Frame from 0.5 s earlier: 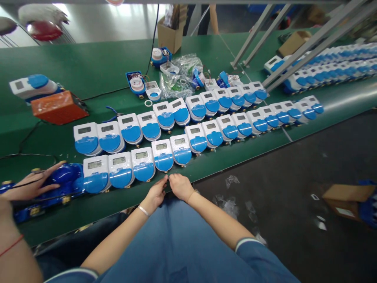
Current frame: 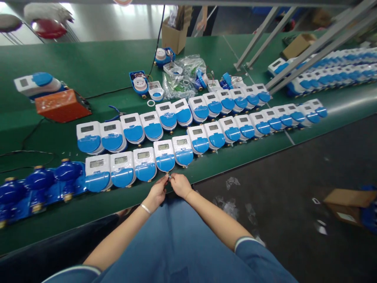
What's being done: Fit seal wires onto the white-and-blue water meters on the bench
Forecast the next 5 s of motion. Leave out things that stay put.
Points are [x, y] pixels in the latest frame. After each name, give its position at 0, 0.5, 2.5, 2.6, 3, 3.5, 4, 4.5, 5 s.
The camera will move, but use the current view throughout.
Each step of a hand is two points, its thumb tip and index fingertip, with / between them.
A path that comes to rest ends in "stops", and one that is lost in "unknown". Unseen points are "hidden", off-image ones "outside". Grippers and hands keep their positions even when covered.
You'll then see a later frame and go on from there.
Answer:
green seal wire with clear tag: hidden hidden [193, 53] [192, 48] [169, 134] [160, 184] [149, 188] [148, 188] [147, 184]
right hand: [172, 179]/[171, 182] [171, 178]/[168, 182] [197, 54]/[193, 55] [198, 52]/[193, 50] [179, 142]/[166, 133] [166, 175]/[167, 176] [153, 186]/[151, 188] [152, 186]/[150, 187] [148, 183]/[148, 185]

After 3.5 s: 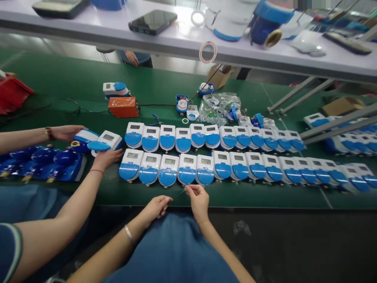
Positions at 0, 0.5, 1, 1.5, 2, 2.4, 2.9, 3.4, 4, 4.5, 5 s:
green seal wire with clear tag: [179, 193] [166, 193] [165, 193] [165, 189] [164, 195] [166, 198] [162, 199] [161, 201] [161, 201] [162, 203] [164, 199]
left hand: [171, 197]/[173, 201] [166, 190]/[166, 189] [166, 189]/[165, 189] [167, 187]/[163, 186] [165, 196]/[161, 199] [160, 195]/[159, 193] [157, 198]/[158, 197] [156, 199]/[157, 196] [157, 199]/[158, 195] [117, 175]/[124, 177] [161, 195]/[159, 197]
right hand: [188, 186]/[187, 188] [171, 192]/[169, 193] [171, 192]/[168, 192] [167, 189]/[166, 190] [163, 189]/[164, 191] [174, 202]/[176, 202] [170, 194]/[173, 194] [172, 194]/[174, 194] [171, 194]/[172, 195] [163, 199]/[164, 200] [165, 204]/[166, 205]

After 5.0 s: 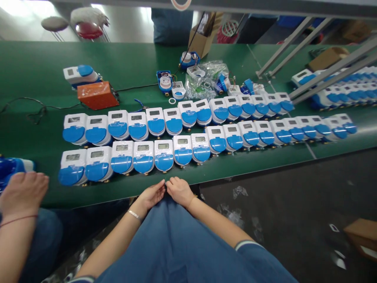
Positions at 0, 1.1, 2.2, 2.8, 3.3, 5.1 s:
green seal wire with clear tag: [166, 183] [166, 182] [166, 175] [165, 175] [166, 175] hidden
left hand: [162, 180]/[161, 182] [166, 178]/[164, 182] [165, 175]/[164, 178] [165, 173]/[164, 176] [165, 173]/[164, 175] [188, 133]/[177, 128]
right hand: [168, 188]/[169, 188] [168, 182]/[168, 186] [167, 179]/[167, 182] [167, 178]/[167, 180] [167, 177]/[167, 180] [227, 71]/[225, 71]

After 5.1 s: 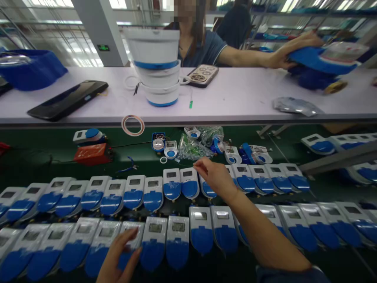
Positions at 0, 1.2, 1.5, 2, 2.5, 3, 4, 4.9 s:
green seal wire with clear tag: [193, 166] outside outside outside outside outside outside outside
left hand: [138, 248]/[133, 228] [89, 281]/[95, 276] [86, 282]/[91, 279] outside/[92, 278] [87, 282]/[94, 274] outside outside outside
right hand: [195, 168]/[195, 165] outside outside outside outside [89, 279]/[92, 279] outside outside

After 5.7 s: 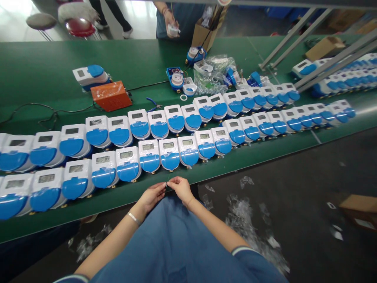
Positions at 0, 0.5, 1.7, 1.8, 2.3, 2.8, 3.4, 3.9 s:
green seal wire with clear tag: [167, 186] [169, 183] [171, 181] [171, 181] [172, 181] [172, 179] [173, 176] [173, 174]
left hand: [165, 185]/[166, 184] [168, 183]/[169, 184] [171, 180]/[170, 181] [171, 179]/[170, 180] [173, 178]/[171, 181] [173, 177]/[171, 179] [172, 174]/[172, 176] [173, 172]/[172, 174]
right hand: [168, 182]/[170, 182] [172, 179]/[169, 184] [174, 182]/[173, 186] [174, 181]/[174, 185] [175, 181]/[175, 186] [172, 179]/[173, 181] [175, 174]/[174, 180] [174, 176]/[174, 177]

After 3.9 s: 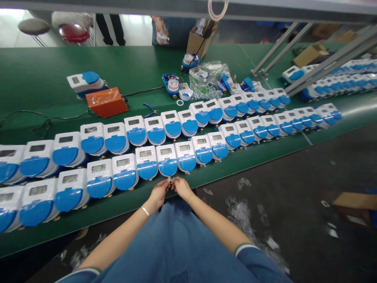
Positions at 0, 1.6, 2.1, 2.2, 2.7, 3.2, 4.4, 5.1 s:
green seal wire with clear tag: hidden hidden [196, 110] [187, 126] [170, 185] [152, 187] [149, 184] [148, 181]
right hand: [171, 182]/[172, 183] [217, 69]/[216, 68] [203, 105]/[197, 109] [193, 120]/[189, 122] [176, 173]/[171, 169] [155, 183]/[155, 186] [152, 183]/[150, 186] [150, 180]/[150, 182]

